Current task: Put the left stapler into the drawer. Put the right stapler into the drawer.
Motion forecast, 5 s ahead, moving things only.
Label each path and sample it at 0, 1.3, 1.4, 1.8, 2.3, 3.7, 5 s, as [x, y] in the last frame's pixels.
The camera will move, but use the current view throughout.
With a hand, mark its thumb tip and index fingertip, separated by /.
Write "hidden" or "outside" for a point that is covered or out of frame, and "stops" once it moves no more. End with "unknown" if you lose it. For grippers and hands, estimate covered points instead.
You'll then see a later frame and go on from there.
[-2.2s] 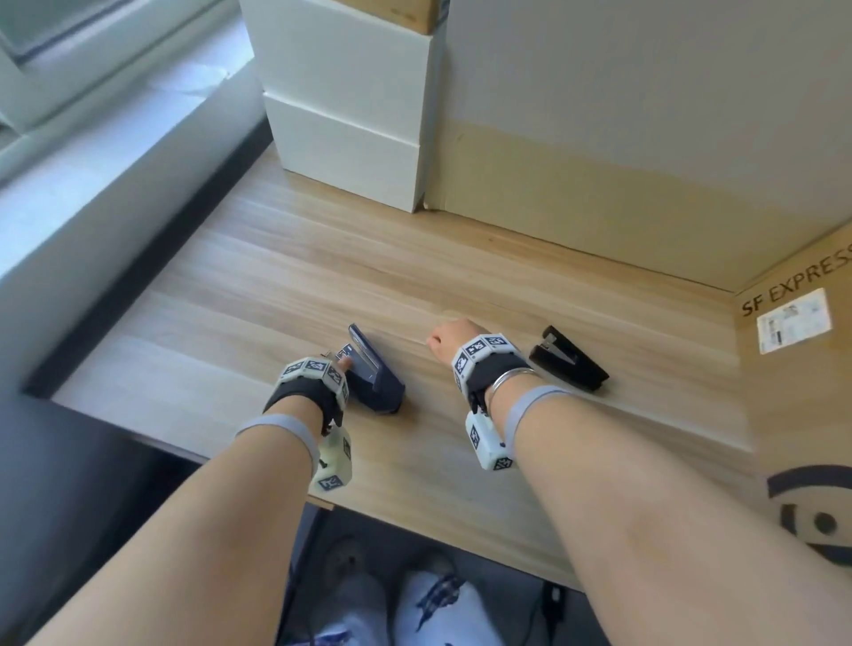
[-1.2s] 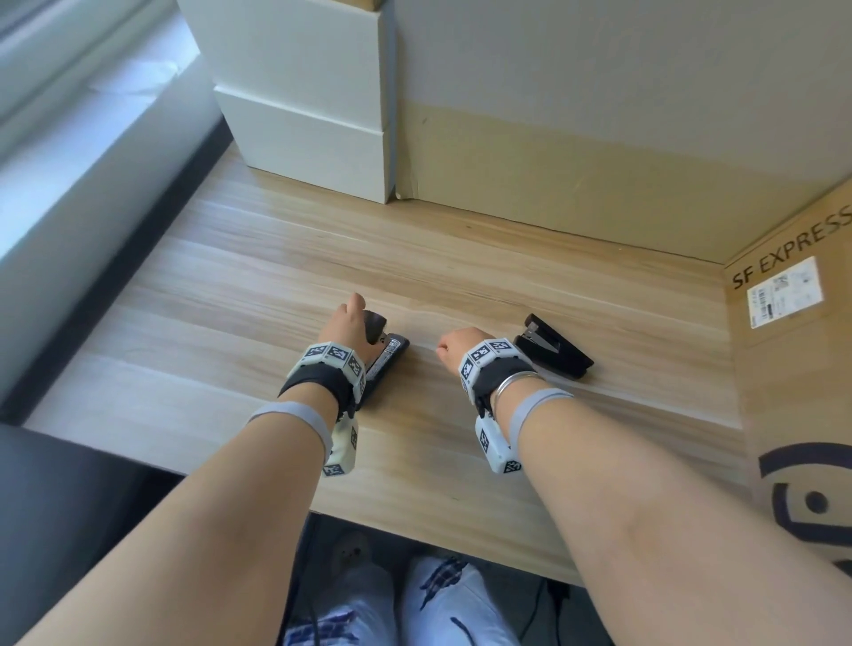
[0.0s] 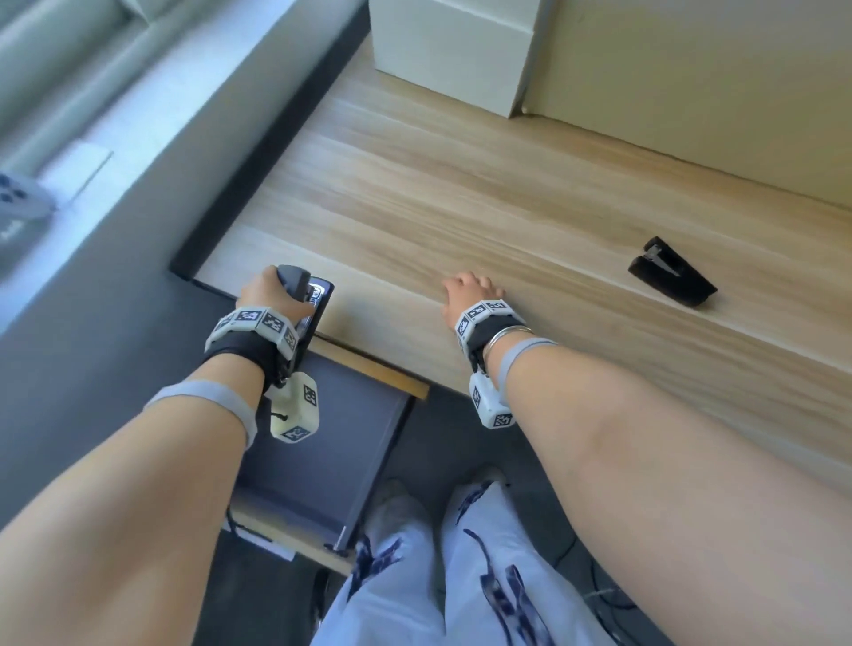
dark blue stapler: [305, 306] [286, 393] [286, 392] [289, 393] [277, 410] stops
black stapler: [672, 273] [672, 273] [672, 273] [672, 273] [672, 273] [653, 273] [300, 394]
left hand: [302, 309]/[286, 292] [297, 391]/[275, 397] [297, 392]/[275, 396] [300, 402]/[277, 395] [288, 373]/[286, 363] [492, 265]/[491, 264] [246, 396]/[257, 393]
right hand: [452, 300]/[446, 286] [392, 310]/[406, 274] [392, 311]/[406, 275] [392, 312]/[408, 277] [393, 311]/[408, 277] [648, 298]/[664, 270] [293, 411]/[308, 388]

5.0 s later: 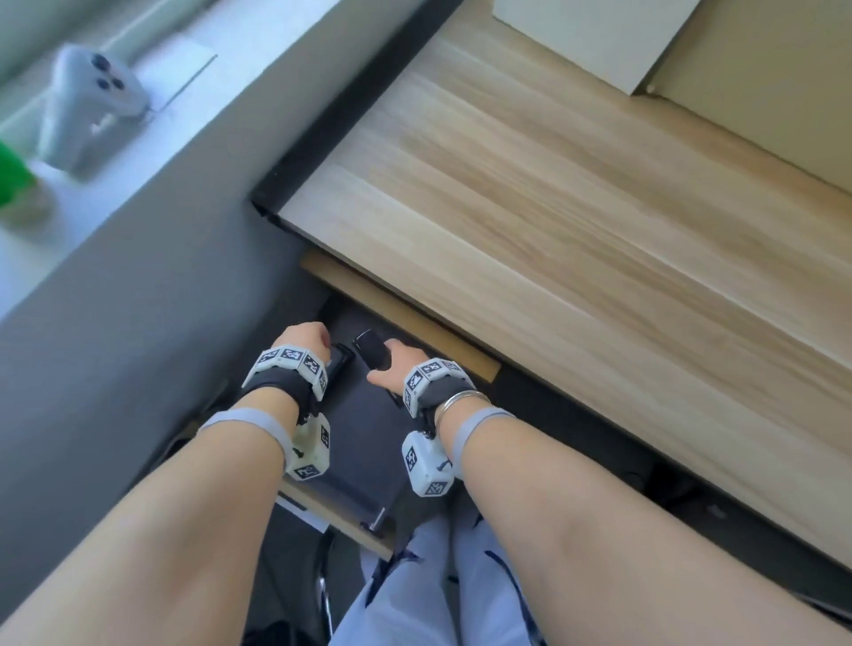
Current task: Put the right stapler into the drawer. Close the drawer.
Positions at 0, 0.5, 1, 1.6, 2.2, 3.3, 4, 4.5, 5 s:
black stapler: [377, 357] [399, 397] [384, 406] [381, 407] [381, 407] [381, 407] hidden hidden hidden
gray drawer with wooden front: [349, 426] [349, 426] [349, 426] [349, 426] [349, 426] [356, 394] [373, 352] [373, 337] [367, 334]
left hand: [319, 350]/[326, 347] [314, 394]/[323, 390] [312, 406]/[320, 404] [295, 411]/[304, 408] [268, 469]/[271, 465] [334, 412]/[328, 429] [377, 323]/[351, 333] [390, 314]/[372, 314] [385, 315]/[372, 315]
right hand: [370, 374]/[381, 351] [386, 403]/[393, 409] [365, 404]/[384, 410] [396, 380]/[401, 386] [469, 273]/[458, 272] [515, 283]/[516, 246] stops

